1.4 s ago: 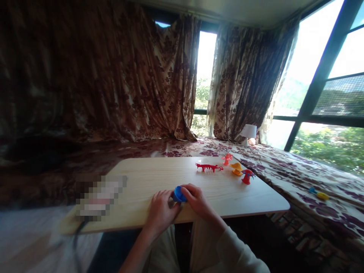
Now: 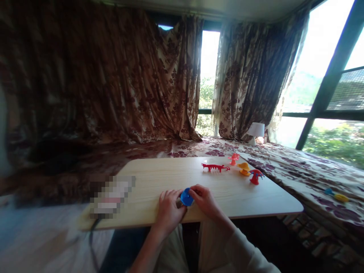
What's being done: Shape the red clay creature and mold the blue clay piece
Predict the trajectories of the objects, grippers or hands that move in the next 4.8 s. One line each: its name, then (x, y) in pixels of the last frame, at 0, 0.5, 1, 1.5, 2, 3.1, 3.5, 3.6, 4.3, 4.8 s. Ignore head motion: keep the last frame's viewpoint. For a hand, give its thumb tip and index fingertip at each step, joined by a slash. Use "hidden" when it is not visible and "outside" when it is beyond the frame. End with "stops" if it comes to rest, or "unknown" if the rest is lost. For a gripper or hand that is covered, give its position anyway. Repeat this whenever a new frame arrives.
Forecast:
blue clay mushroom: (186, 198) (185, 194) (184, 194) (183, 195) (184, 195) (181, 189) (183, 191) stops
left hand: (182, 204)/(185, 193) (185, 201)/(183, 198) (185, 201)/(183, 200) (185, 202)/(183, 201) (185, 201)/(183, 201) (179, 198)/(181, 190) (180, 198)/(182, 192) (181, 200)/(183, 194) (179, 198)/(184, 196) (180, 195)/(184, 198)
right hand: (187, 190)/(187, 194) (190, 187)/(186, 187) (186, 193)/(184, 193) (185, 190)/(185, 196) (187, 191)/(186, 196) (187, 195)/(181, 194) (187, 194)/(183, 192) (187, 194)/(182, 193) (185, 199)/(180, 197) (185, 199)/(184, 199)

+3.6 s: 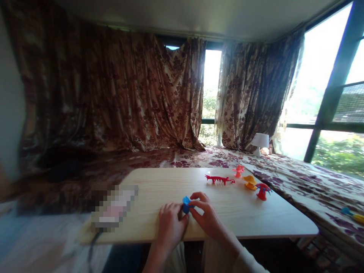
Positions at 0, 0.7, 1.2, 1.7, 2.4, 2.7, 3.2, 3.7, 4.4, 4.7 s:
blue clay mushroom: (186, 205) (184, 207) (186, 206) (185, 206) (189, 198) (191, 197) (196, 192) (190, 196) (189, 199) (190, 201)
left hand: (184, 214)/(186, 208) (183, 212)/(188, 211) (184, 209)/(188, 213) (183, 211)/(186, 214) (188, 203)/(188, 202) (191, 202)/(190, 202) (188, 198)/(186, 195) (193, 202)/(190, 199) (194, 205)/(191, 199) (193, 206)/(190, 199)
right hand: (190, 208)/(186, 207) (189, 214)/(183, 211) (189, 213)/(188, 214) (190, 215)/(188, 216) (191, 209)/(189, 202) (192, 208)/(190, 202) (198, 199)/(195, 196) (196, 205)/(191, 201) (201, 207)/(191, 203) (204, 194)/(197, 190)

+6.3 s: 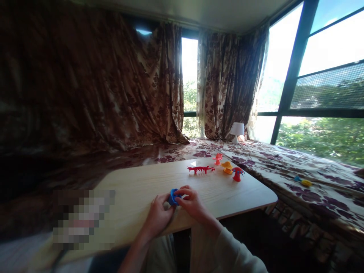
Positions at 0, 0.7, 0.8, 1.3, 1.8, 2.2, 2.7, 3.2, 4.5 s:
right hand: (174, 198)/(173, 196) (176, 194)/(175, 195) (175, 196)/(174, 196) (174, 197)/(173, 194) (176, 194)/(174, 192) (176, 192)/(174, 194) (176, 192)/(176, 191) (181, 188)/(178, 188) (175, 198)/(174, 198)

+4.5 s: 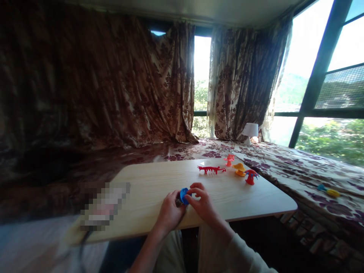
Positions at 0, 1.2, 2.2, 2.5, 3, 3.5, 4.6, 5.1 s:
left hand: (184, 202)/(186, 193) (185, 200)/(185, 190) (184, 200)/(188, 192) (183, 201)/(187, 191) (185, 203)/(187, 190) (183, 200)/(184, 189) (184, 200)/(190, 199) (185, 200)/(190, 202)
right hand: (186, 195)/(185, 195) (181, 188)/(180, 190) (191, 190)/(189, 187) (187, 195)/(186, 192) (187, 195)/(186, 195) (188, 193)/(186, 192) (193, 199)/(185, 200) (192, 201)/(186, 203)

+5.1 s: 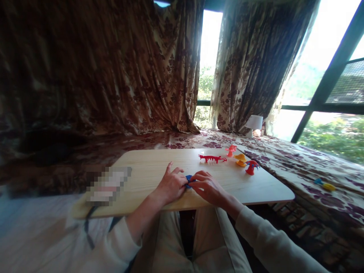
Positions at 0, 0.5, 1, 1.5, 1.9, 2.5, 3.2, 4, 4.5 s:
blue clay mushroom: (189, 180) (188, 179) (181, 181) (179, 186) (179, 187) (179, 186) (179, 185) (178, 186) (183, 180)
left hand: (185, 186)/(190, 188) (184, 179)/(188, 179) (175, 184)/(182, 185) (175, 191)/(182, 191) (174, 193)/(178, 192) (174, 193)/(178, 193) (174, 193)/(180, 191) (174, 191)/(175, 185) (181, 185)/(183, 180)
right hand: (192, 187)/(186, 188) (193, 178)/(187, 174) (196, 177)/(188, 172) (193, 188)/(177, 187) (190, 189)/(177, 190) (191, 187)/(179, 191) (190, 183)/(180, 180) (186, 179)/(182, 177) (190, 173)/(187, 173)

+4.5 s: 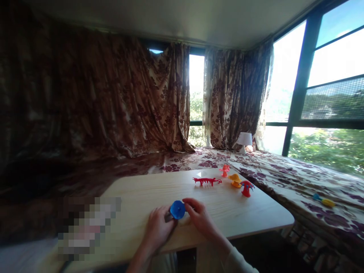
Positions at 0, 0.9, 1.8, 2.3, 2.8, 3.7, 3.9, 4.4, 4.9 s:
right hand: (183, 202)/(181, 201) (180, 207)/(178, 208) (183, 209)/(179, 206) (182, 213)/(179, 214) (182, 216)/(178, 211) (178, 217)/(176, 215) (178, 217)/(176, 217) (183, 218)/(178, 213) (181, 217)/(175, 219)

